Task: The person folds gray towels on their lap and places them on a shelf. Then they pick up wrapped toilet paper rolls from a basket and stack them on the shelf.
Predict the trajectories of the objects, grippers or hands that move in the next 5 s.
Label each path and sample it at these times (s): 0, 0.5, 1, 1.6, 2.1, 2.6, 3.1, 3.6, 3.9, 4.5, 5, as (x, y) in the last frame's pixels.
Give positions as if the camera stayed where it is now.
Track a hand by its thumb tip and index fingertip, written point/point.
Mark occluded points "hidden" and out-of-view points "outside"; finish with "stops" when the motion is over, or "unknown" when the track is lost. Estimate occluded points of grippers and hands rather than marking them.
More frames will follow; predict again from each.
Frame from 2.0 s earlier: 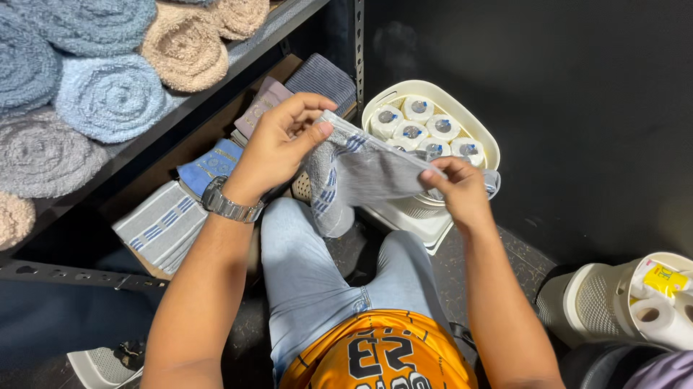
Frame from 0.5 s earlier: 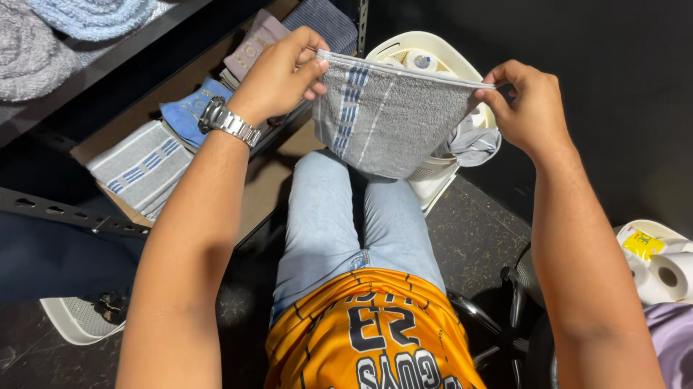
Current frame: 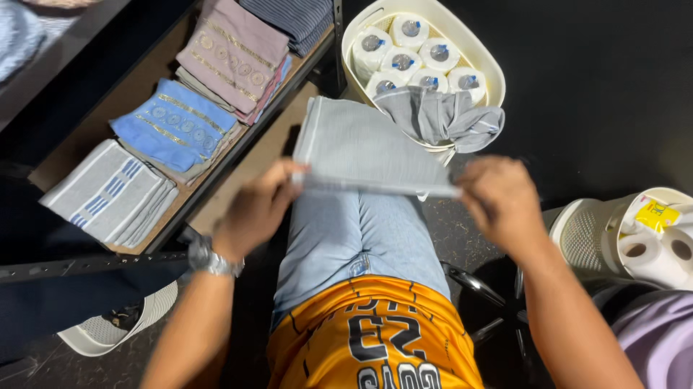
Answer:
gray towel with blue stripes: (366, 151) (353, 190) (356, 194) (364, 215) (371, 196) (367, 186) (364, 188) (360, 183) (355, 175) (356, 184) (361, 187)
left hand: (298, 187)/(303, 175) (298, 238)/(303, 227) (302, 239)/(303, 227) (304, 256)/(306, 247) (313, 170)/(311, 161) (312, 149)/(309, 144) (308, 152)/(304, 145) (304, 156)/(294, 147) (344, 169)/(341, 143) (346, 188)/(324, 158) (320, 182)/(299, 165)
right hand: (453, 190)/(458, 197) (422, 235)/(426, 234) (434, 242)/(436, 239) (439, 255)/(441, 258) (427, 183)/(424, 183) (421, 168)/(419, 169) (419, 168)/(418, 169) (431, 162)/(432, 163) (364, 178)/(371, 156) (369, 190)/(386, 166) (407, 191)/(419, 190)

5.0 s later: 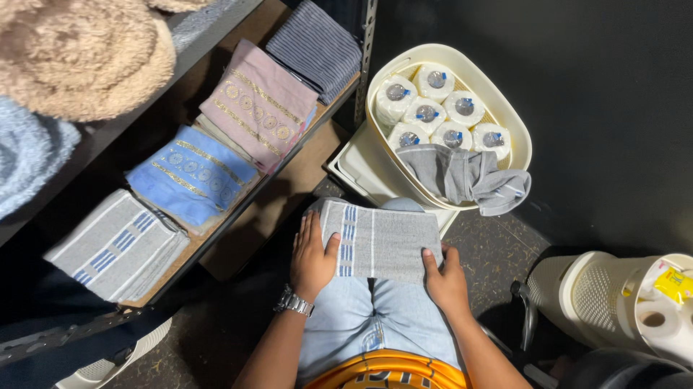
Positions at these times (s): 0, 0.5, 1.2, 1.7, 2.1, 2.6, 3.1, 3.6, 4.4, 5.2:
gray towel with blue stripes: (379, 242) (380, 229) (416, 271) (419, 280) (428, 253) (425, 243) (435, 242) (414, 241) (293, 242) (220, 260)
left hand: (338, 235)/(316, 214) (343, 235)/(310, 209) (370, 295)/(413, 284) (387, 280)/(405, 276) (406, 248)/(382, 260) (410, 216)/(397, 237) (437, 225)/(442, 215) (422, 243)/(414, 215) (268, 256)/(289, 254) (172, 279)/(194, 266)
right hand: (427, 250)/(437, 247) (426, 225)/(430, 222) (415, 338)/(413, 336) (450, 320)/(444, 292) (460, 279)/(454, 271) (451, 241)/(442, 247) (454, 236)/(456, 218) (432, 246)/(436, 251) (271, 328)/(252, 304) (242, 235)/(237, 215)

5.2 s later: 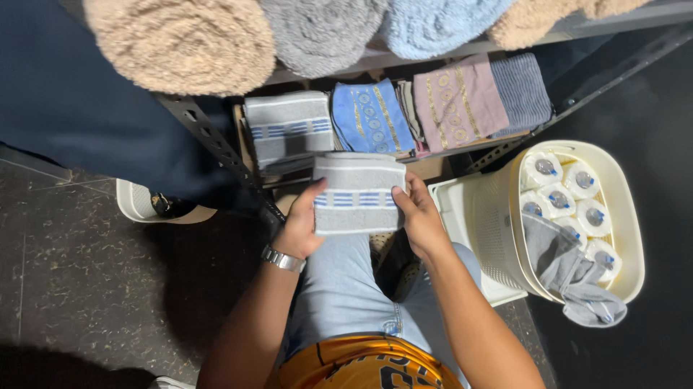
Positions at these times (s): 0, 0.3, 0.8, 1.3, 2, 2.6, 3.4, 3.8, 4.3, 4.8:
gray towel with blue stripes: (358, 194) (316, 147) (305, 139) (296, 134) (312, 142) (328, 128) stops
gray towel with blue stripes: (565, 270) (565, 270) (565, 270) (565, 270) (565, 270) (565, 270) (592, 281) (613, 260) (657, 235) (650, 192)
left hand: (332, 182)/(346, 184) (287, 133)/(260, 112) (270, 132)/(274, 140) (289, 136)/(291, 147) (303, 122)/(293, 134) (408, 156)/(391, 119) (559, 267)/(593, 250) (642, 226)/(659, 221) outside outside
right hand: (393, 188)/(395, 172) (352, 147)/(370, 116) (330, 124)/(340, 120) (303, 141)/(302, 120) (315, 149)/(323, 129) (537, 242)/(582, 233) (573, 279)/(576, 266) (658, 234)/(669, 226) (682, 243)/outside (660, 239)/(676, 236)

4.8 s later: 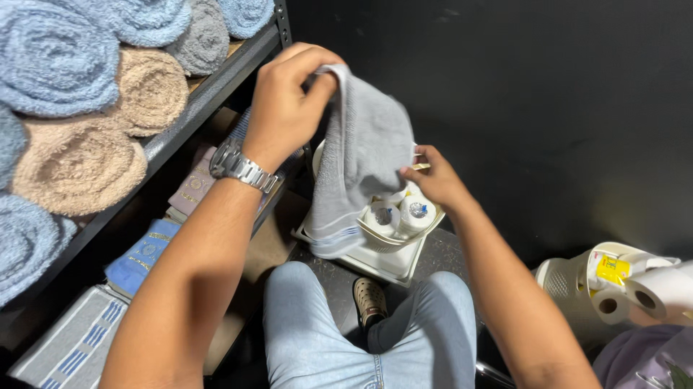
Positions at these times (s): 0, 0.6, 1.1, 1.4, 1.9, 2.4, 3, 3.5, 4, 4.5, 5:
gray towel with blue stripes: (360, 157) (357, 155) (344, 151) (349, 158) (450, 243) (405, 235) (370, 232) (377, 205) (417, 200) (428, 206) (408, 171)
left hand: (328, 75)/(342, 75) (372, 48)/(362, 51) (267, 9)/(244, 21) (247, 60)/(259, 48) (413, 340)/(411, 323) (387, 194)/(386, 184) (358, 189)/(353, 187) (375, 195)/(368, 195) (379, 240)/(369, 251) (348, 238)/(350, 239) (308, 170)/(314, 166)
right hand: (403, 169)/(410, 157) (345, 233)/(370, 206) (443, 187)/(443, 184) (506, 170)/(495, 157) (523, 127)/(520, 127) (415, 171)/(406, 155) (365, 188)/(357, 175) (376, 181)/(370, 171) (455, 129)/(442, 122) (510, 122)/(502, 117) (533, 121)/(541, 106)

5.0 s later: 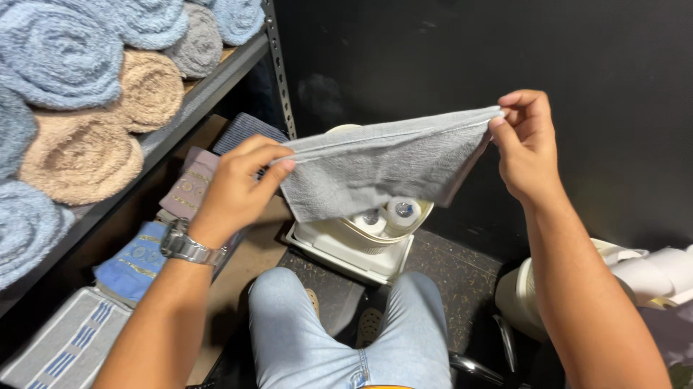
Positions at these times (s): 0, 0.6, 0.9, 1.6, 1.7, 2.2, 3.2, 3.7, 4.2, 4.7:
gray towel with blue stripes: (384, 164) (380, 188) (379, 173) (375, 202) (370, 204) (376, 202) (381, 205) (366, 299) (365, 302) (363, 307)
left hand: (292, 164)/(298, 160) (287, 146)/(287, 138) (287, 151)/(287, 127) (283, 157)/(287, 155) (280, 162)/(285, 160) (298, 177)/(301, 175) (316, 167)/(311, 162) (299, 340)/(297, 343) (335, 290)/(328, 290) (335, 269)/(324, 257)
right hand: (497, 119)/(503, 105) (492, 145)/(495, 137) (489, 146)/(491, 128) (466, 199)/(458, 175) (462, 201)/(460, 185) (453, 202)/(473, 192) (478, 190)/(482, 185) (437, 349)/(436, 346) (400, 303)/(401, 296) (383, 271)/(397, 258)

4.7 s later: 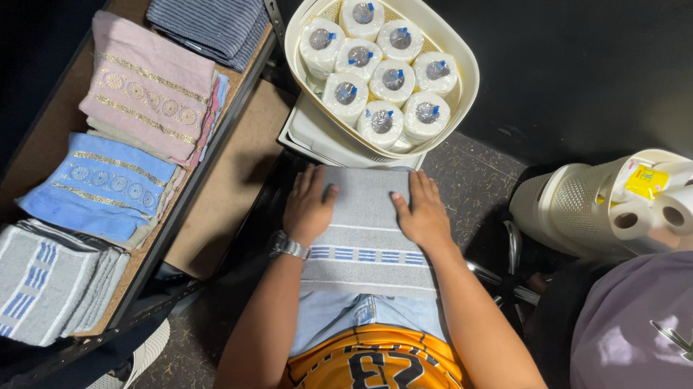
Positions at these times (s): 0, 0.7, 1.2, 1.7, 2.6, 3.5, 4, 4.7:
gray towel with blue stripes: (366, 229) (364, 228) (383, 196) outside outside (425, 262) (409, 207) (321, 184)
left hand: (334, 184)/(321, 167) (301, 168)/(294, 163) (270, 140)/(271, 127) unknown
right hand: (393, 191)/(412, 173) (435, 175)/(434, 173) (528, 167)/(525, 156) outside (564, 254)/(590, 156) (466, 350)/(512, 277) (495, 217)/(527, 204) (375, 239)/(381, 242)

